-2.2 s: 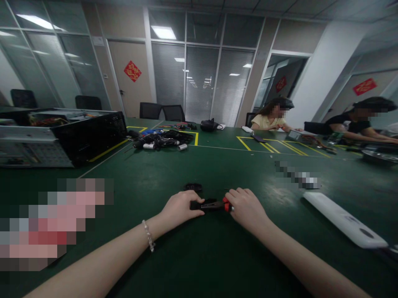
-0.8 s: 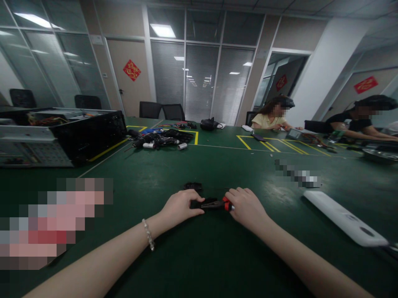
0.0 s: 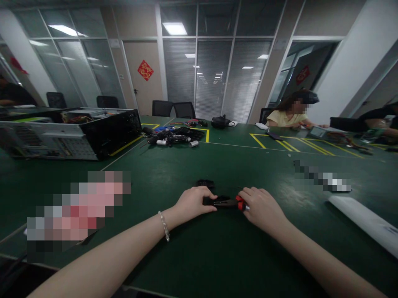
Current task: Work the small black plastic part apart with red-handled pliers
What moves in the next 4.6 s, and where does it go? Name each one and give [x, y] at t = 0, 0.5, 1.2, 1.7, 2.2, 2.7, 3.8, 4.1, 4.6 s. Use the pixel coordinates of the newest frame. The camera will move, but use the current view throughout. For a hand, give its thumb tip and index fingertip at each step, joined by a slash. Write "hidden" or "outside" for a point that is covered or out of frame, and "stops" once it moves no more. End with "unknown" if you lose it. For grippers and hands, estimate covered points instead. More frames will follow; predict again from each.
red-handled pliers: [239, 204] [239, 204] [239, 203] [239, 203] [239, 203] [239, 203] [254, 191] [259, 191] [256, 186]
right hand: [247, 207]/[239, 198] [248, 207]/[241, 200] [247, 206]/[241, 200] [249, 205]/[241, 198] [247, 205]/[241, 200] [249, 205]/[242, 199] [253, 195]/[253, 195] [266, 195]/[261, 192] [262, 190]/[254, 181]

